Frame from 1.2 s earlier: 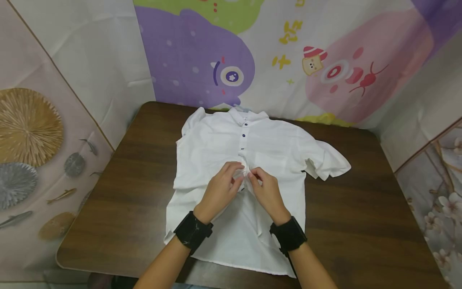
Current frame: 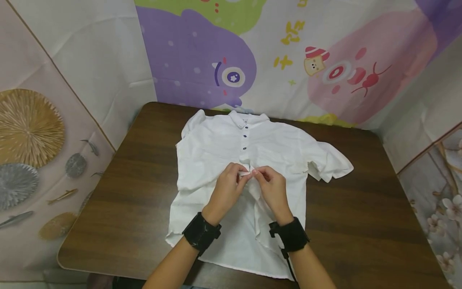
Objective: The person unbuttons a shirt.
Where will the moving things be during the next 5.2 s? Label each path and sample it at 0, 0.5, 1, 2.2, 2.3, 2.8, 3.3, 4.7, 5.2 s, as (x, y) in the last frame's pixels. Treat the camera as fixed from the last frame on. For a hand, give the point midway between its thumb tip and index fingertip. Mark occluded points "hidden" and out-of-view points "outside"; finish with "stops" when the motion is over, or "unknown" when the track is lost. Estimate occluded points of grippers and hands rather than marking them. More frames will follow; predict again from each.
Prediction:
left hand: (245, 173) (241, 177) (240, 179) (228, 195) (228, 196) (229, 198) (229, 198) (240, 185) (247, 161)
right hand: (251, 169) (258, 167) (262, 168) (258, 204) (257, 203) (248, 186) (238, 181) (246, 167) (250, 161)

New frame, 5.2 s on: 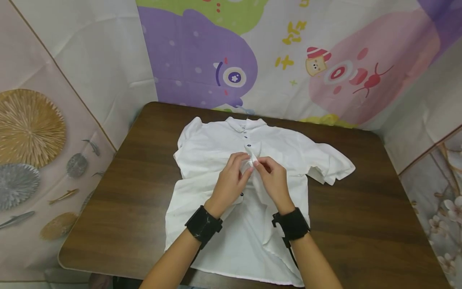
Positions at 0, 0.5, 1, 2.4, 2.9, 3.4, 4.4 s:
left hand: (248, 162) (248, 164) (249, 166) (249, 168) (248, 171) (240, 176) (230, 188)
right hand: (251, 161) (251, 162) (251, 164) (251, 167) (254, 168) (258, 177) (254, 198)

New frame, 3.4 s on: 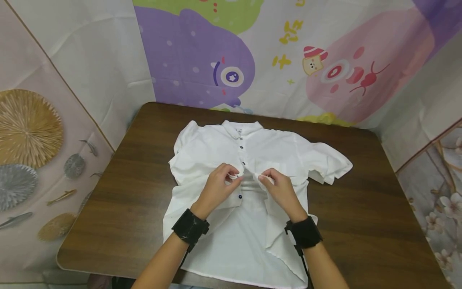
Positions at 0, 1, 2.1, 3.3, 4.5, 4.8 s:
left hand: (238, 175) (229, 188) (227, 189) (231, 181) (240, 157) (240, 157)
right hand: (256, 176) (253, 197) (234, 174) (244, 172) (245, 156) (245, 156)

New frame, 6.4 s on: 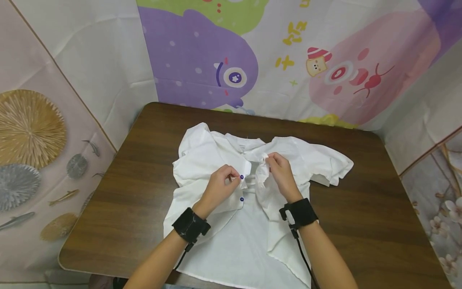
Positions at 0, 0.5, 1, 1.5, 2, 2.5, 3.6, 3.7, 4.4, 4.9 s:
left hand: (236, 177) (228, 190) (225, 196) (224, 197) (224, 197) (224, 197) (246, 158) (247, 157) (246, 162) (246, 163)
right hand: (262, 159) (263, 180) (266, 192) (266, 189) (245, 174) (245, 180) (249, 159) stops

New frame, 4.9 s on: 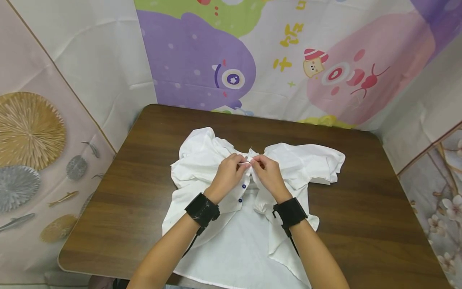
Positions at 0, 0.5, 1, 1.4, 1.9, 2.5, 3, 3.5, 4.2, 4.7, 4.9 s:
left hand: (245, 163) (245, 165) (244, 166) (243, 169) (240, 177) (235, 187) (234, 190) (233, 191) (232, 190) (233, 190) (234, 185)
right hand: (249, 161) (249, 163) (250, 164) (251, 168) (255, 176) (258, 188) (256, 194) (243, 181) (238, 179) (240, 178) (241, 176)

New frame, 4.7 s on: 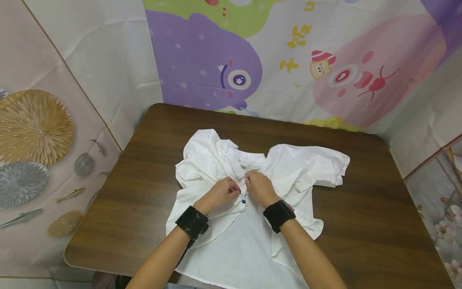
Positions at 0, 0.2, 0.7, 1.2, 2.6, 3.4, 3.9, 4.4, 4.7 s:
left hand: (237, 190) (238, 185) (244, 172) (245, 169) (242, 170) (245, 174) (244, 173) (238, 183) (234, 188)
right hand: (244, 179) (245, 176) (248, 169) (250, 166) (250, 169) (251, 173) (253, 174) (254, 186) (250, 191)

